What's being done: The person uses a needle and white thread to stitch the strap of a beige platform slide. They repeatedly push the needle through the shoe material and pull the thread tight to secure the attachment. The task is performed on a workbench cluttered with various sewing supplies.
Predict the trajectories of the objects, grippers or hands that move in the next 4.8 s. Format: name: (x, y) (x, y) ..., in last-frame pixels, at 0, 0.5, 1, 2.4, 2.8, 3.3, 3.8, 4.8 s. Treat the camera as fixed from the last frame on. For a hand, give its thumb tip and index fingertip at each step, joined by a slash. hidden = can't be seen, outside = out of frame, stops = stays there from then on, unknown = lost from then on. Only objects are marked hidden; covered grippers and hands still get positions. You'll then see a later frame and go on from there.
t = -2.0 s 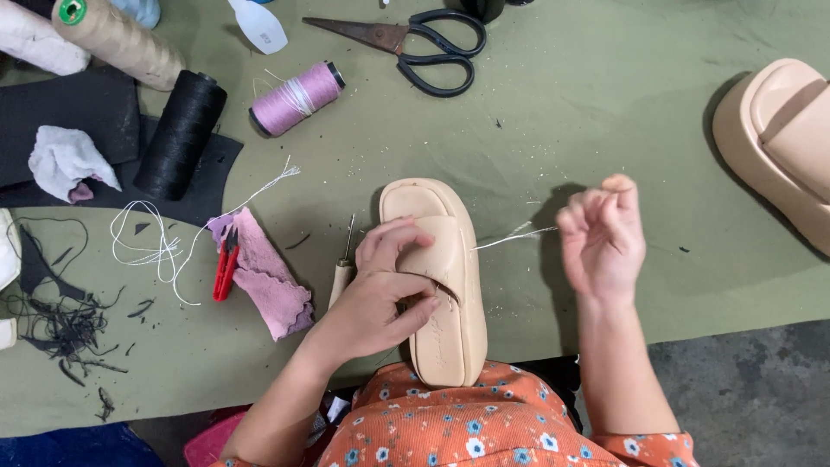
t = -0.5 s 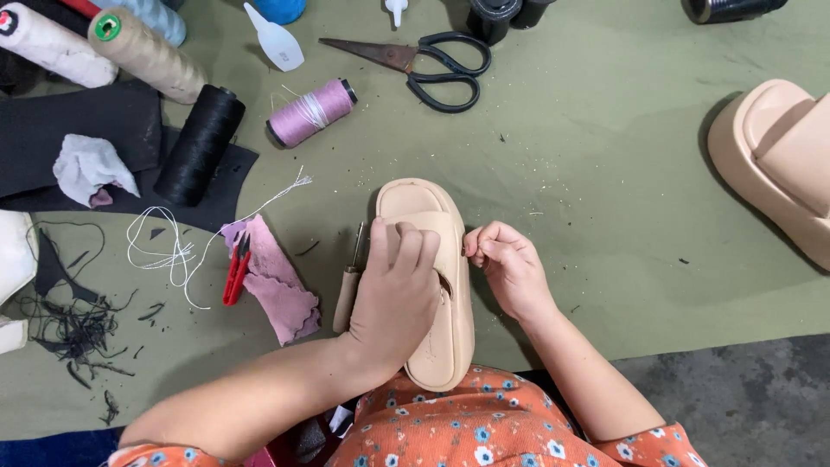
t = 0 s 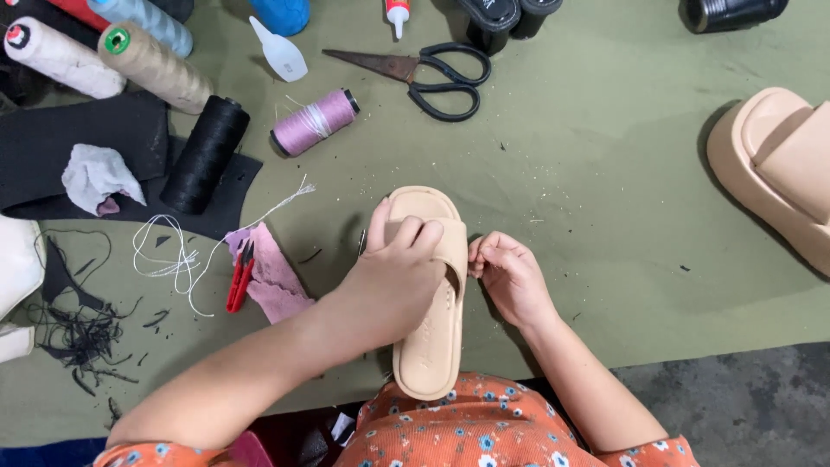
white stitching thread: (469, 269) (477, 263) (478, 260) (465, 256) (461, 254) (461, 251) (468, 250) (473, 259)
left hand: (427, 276)/(417, 276) (422, 281)/(417, 286) (433, 269)/(420, 278) (417, 271)/(411, 281) (414, 266)/(404, 288) (412, 265)/(419, 277) (367, 321)/(366, 327) (435, 283)/(432, 285)
right hand: (485, 250)/(484, 260) (497, 242)/(494, 252) (496, 242)/(493, 251) (488, 243)/(486, 250) (486, 243)/(483, 252) (487, 243)/(484, 251) (491, 239)/(493, 251) (595, 222)/(592, 227)

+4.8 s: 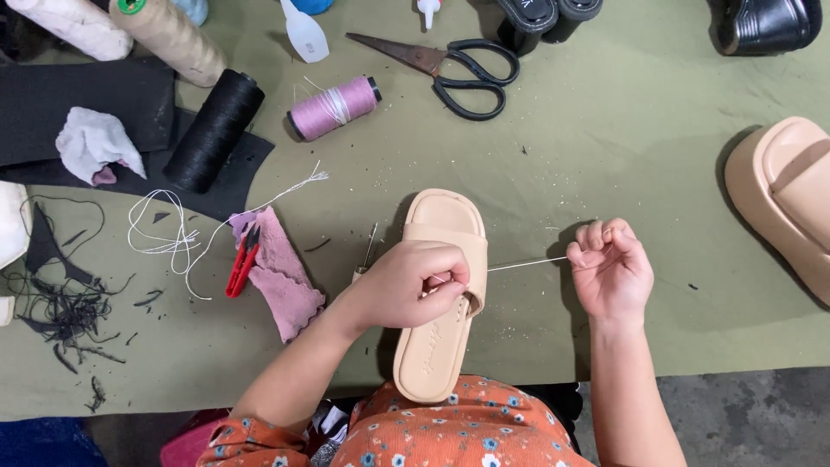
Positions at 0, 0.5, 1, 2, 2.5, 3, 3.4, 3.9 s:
white stitching thread: (508, 266) (510, 269) (525, 265) (477, 262) (462, 267) (475, 279) (491, 298) (515, 288)
left hand: (458, 287)/(455, 288) (446, 275)/(443, 278) (439, 267)/(434, 279) (394, 362)/(388, 369) (440, 372)/(436, 380) (419, 393)/(414, 402) (355, 452)/(344, 461) outside
right hand: (615, 236)/(611, 241) (616, 232)/(613, 241) (727, 252)/(718, 256) (489, 263)/(511, 285) (515, 239)/(515, 264) (667, 227)/(654, 253) (817, 287)/(785, 303) (514, 289)/(512, 239)

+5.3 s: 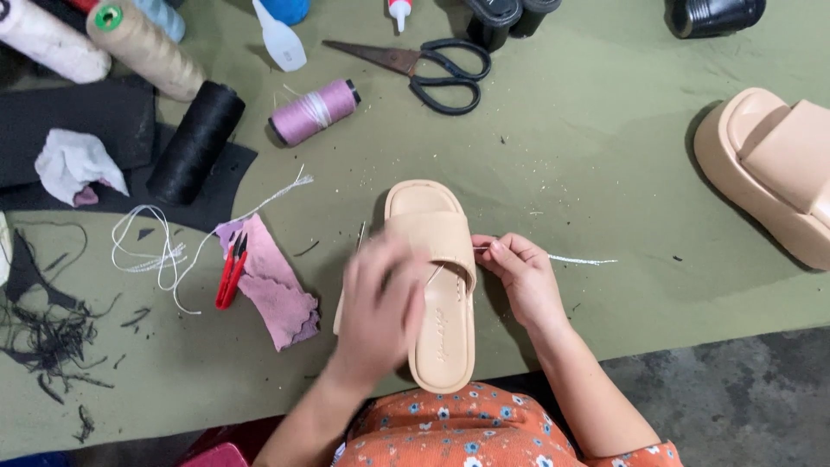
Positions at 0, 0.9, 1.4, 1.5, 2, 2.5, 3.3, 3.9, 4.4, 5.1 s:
beige platform slide: (433, 283) (443, 267) (399, 280) (392, 286) (395, 274) (399, 271) (402, 271) (409, 269) (404, 272) (413, 263)
white stitching thread: (480, 248) (497, 231) (441, 245) (429, 250) (426, 243) (430, 236) (430, 228) (444, 233) (440, 238) (457, 225)
left hand: (420, 279)/(424, 250) (440, 279)/(438, 283) (361, 297)/(370, 303) (349, 299)/(360, 296) (367, 297)/(366, 312) (377, 291)/(363, 306) (384, 287)/(369, 305) (391, 288)/(378, 306) (370, 290)/(353, 306) (385, 289)/(392, 317)
right hand: (492, 240)/(491, 257) (511, 230)/(513, 247) (479, 229)/(479, 249) (479, 228)/(483, 249) (420, 259)/(460, 238) (428, 258)/(452, 232) (432, 255)/(447, 228) (443, 250)/(464, 237) (487, 200)/(494, 227) (516, 186)/(519, 214)

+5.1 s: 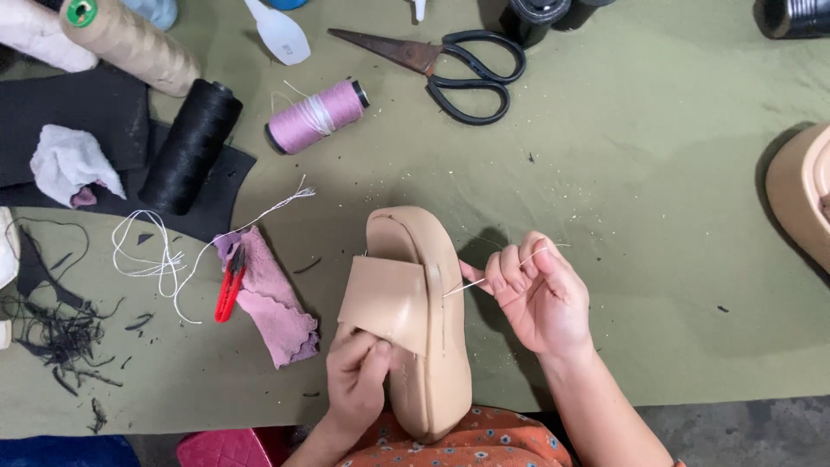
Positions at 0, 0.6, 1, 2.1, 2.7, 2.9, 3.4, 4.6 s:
beige platform slide: (411, 319) (440, 312) (437, 325) (440, 360) (440, 360) (440, 360) (440, 360) (434, 345)
white stitching thread: (462, 288) (498, 275) (496, 280) (495, 288) (513, 309) (514, 325) (504, 324) (483, 318)
left hand: (379, 346)/(384, 379) (403, 341)/(390, 357) (400, 347)/(400, 367) (303, 342)/(303, 371) outside outside outside (471, 368)/(433, 319)
right hand: (536, 248)/(536, 277) (569, 243)/(559, 270) (564, 237)/(555, 259) (573, 227)/(567, 254) (705, 281)/(694, 287) outside/(807, 318) outside (497, 289)/(486, 283)

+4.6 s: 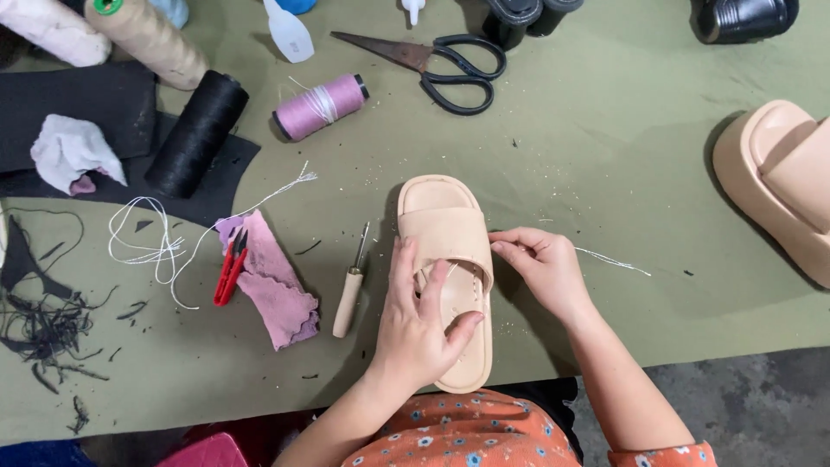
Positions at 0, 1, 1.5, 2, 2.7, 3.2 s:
beige platform slide: (447, 280) (460, 272) (467, 268) (466, 266) (468, 266) (458, 271)
white stitching thread: (494, 243) (512, 232) (524, 227) (533, 219) (535, 214) (530, 219)
left hand: (478, 313)/(444, 263) (455, 284)/(459, 264) (453, 263)/(455, 272) (445, 266)/(446, 281) (452, 266)/(458, 277) (407, 313)/(422, 320)
right hand: (496, 246)/(486, 243) (509, 244)/(492, 242) (517, 244)/(491, 240) (525, 246)/(491, 238) (520, 240)/(493, 237) (633, 214)/(627, 204)

